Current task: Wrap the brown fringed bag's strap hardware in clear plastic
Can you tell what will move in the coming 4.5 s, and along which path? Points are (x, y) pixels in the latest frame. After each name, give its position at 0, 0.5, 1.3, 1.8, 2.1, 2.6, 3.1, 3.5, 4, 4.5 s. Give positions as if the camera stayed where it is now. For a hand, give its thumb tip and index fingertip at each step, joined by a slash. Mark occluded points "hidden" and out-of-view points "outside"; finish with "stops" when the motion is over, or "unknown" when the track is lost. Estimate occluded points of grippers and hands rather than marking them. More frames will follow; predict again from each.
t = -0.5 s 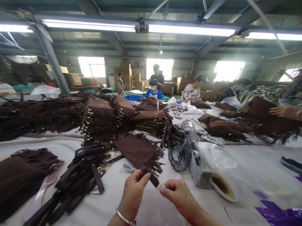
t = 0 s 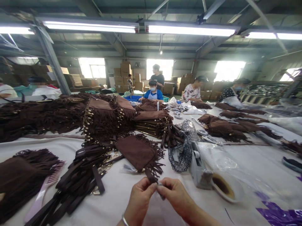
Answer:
clear plastic sleeve: (160, 191) (165, 207) (151, 194) (150, 193) (147, 193) (142, 201) (146, 195) (142, 199) (145, 194) (144, 195)
left hand: (157, 184)/(158, 183) (145, 166)/(145, 167) (145, 172)/(144, 173) (145, 177)/(145, 183) (141, 178)/(145, 180) (139, 175)/(140, 176) (149, 213)/(151, 222) (148, 188)/(149, 193) (150, 190)/(150, 195) (141, 179)/(151, 188)
right hand: (158, 188)/(159, 194) (161, 199)/(164, 208) (146, 171)/(149, 179) (144, 168)/(145, 175) (142, 171)/(142, 167) (142, 170)/(142, 174) (150, 159)/(150, 164) (147, 163)/(146, 166) (145, 169)/(145, 171) (147, 163)/(148, 166)

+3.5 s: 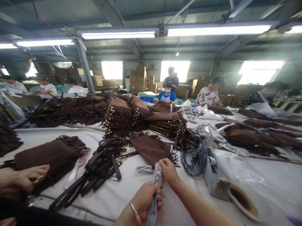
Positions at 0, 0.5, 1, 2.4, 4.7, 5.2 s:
clear plastic sleeve: (155, 190) (158, 187) (156, 187) (153, 199) hidden hidden
left hand: (161, 181)/(162, 186) (163, 183)/(162, 188) (155, 172)/(163, 182) (158, 184)/(159, 188) unknown
right hand: (161, 160)/(159, 162) (158, 164)/(158, 166) (160, 159)/(160, 162) (159, 183)/(159, 187) (227, 174)/(229, 179) (224, 193)/(225, 199)

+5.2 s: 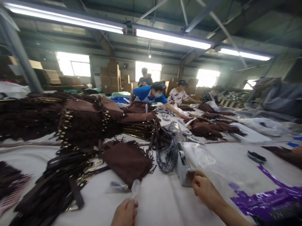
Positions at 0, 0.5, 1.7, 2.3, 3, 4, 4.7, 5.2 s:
clear plastic sleeve: hidden (131, 196) (128, 203) (128, 221) outside (154, 216) (155, 215) (150, 221)
piece of clear tape: (191, 175) (132, 200) (127, 206) (130, 209) (129, 210) (136, 205) (136, 205) (135, 207)
right hand: (192, 185)/(193, 191) (136, 200)/(137, 209) (135, 204)/(131, 210) (136, 209)/(134, 205) (134, 210)/(133, 206) (136, 202)/(139, 204) (138, 201)/(139, 206) (138, 203)/(136, 215)

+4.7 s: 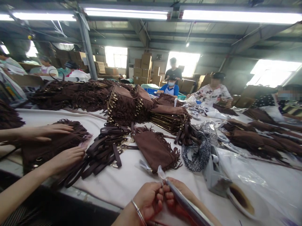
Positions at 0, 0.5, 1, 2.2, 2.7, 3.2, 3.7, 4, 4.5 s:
clear plastic sleeve: (181, 198) (175, 200) (176, 202) (163, 199) (162, 198) (164, 198) (171, 199) (174, 197) (175, 196)
left hand: (165, 183)/(166, 187) (161, 182)/(161, 189) (162, 185)/(162, 191) (163, 187)/(164, 191) (161, 187)/(161, 192) (163, 187)/(163, 192) (156, 178)/(157, 178) (162, 175)/(163, 175) (152, 174)/(155, 178)
right hand: (165, 179)/(165, 184) (165, 181)/(162, 189) (163, 183)/(163, 185) (165, 187)/(162, 178) (159, 181)/(160, 188) (163, 185)/(164, 186) (165, 183)/(165, 188) (168, 181)/(167, 187) (168, 181)/(167, 187)

